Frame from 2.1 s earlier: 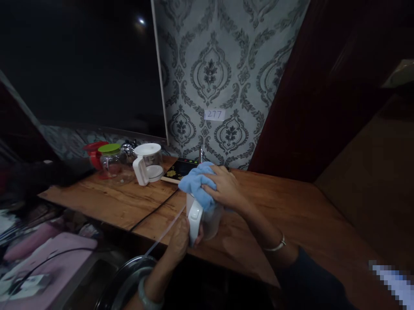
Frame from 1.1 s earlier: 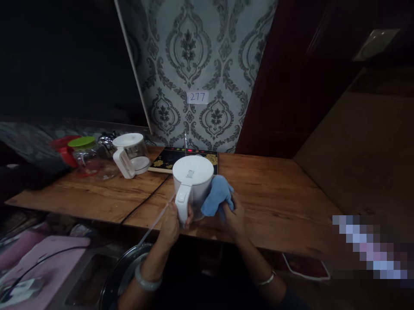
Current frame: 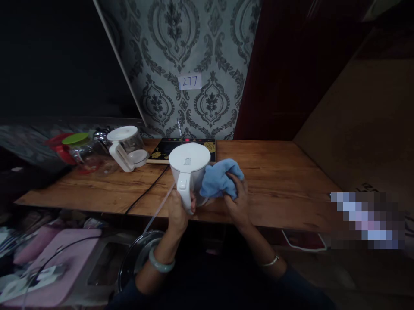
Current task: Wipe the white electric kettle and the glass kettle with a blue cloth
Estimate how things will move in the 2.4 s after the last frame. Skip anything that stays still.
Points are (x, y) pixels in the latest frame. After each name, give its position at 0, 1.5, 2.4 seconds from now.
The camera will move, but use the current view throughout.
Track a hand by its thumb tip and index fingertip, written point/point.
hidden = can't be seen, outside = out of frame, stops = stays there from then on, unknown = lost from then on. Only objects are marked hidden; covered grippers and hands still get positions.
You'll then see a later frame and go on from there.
white electric kettle: (190, 174) (194, 175) (203, 178)
blue cloth: (220, 178) (213, 207) (241, 191)
left hand: (173, 190)/(193, 198) (191, 201)/(199, 198) (228, 197)/(236, 192)
right hand: (225, 192)/(226, 174) (214, 224)/(201, 222) (236, 213)/(230, 199)

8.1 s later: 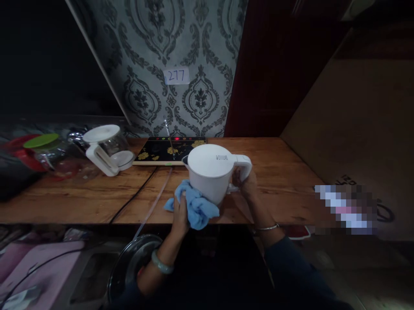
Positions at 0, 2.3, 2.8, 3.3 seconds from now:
white electric kettle: (212, 174) (213, 175) (218, 172) (223, 169)
blue cloth: (194, 206) (197, 197) (203, 197) (208, 198)
left hand: (184, 190)/(185, 186) (188, 185)/(183, 173) unknown
right hand: (249, 161)/(238, 176) (255, 169)/(240, 182) unknown

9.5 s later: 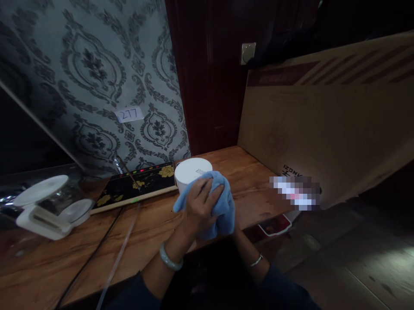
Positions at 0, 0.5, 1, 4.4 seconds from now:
blue cloth: (213, 203) (211, 222) (220, 214) (227, 163)
left hand: (217, 201)/(222, 186) (212, 217)/(206, 197) (225, 217)/(238, 208) (231, 148)/(224, 140)

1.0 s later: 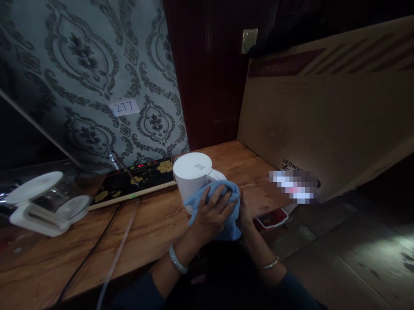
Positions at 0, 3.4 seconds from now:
blue cloth: (219, 209) (226, 158)
left hand: (224, 212)/(238, 202) (229, 142)/(222, 134)

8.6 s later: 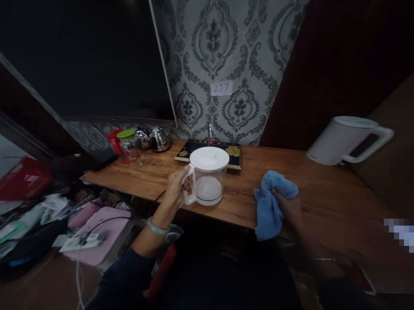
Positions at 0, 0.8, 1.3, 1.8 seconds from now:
blue cloth: (272, 202) (270, 182) stops
left hand: (189, 166)/(186, 179) (200, 174)/(201, 191) (211, 161)/(216, 152) (217, 162)/(221, 156)
right hand: (271, 188)/(275, 185) (232, 165)/(229, 156) (231, 171)/(235, 155) (231, 172)/(234, 156)

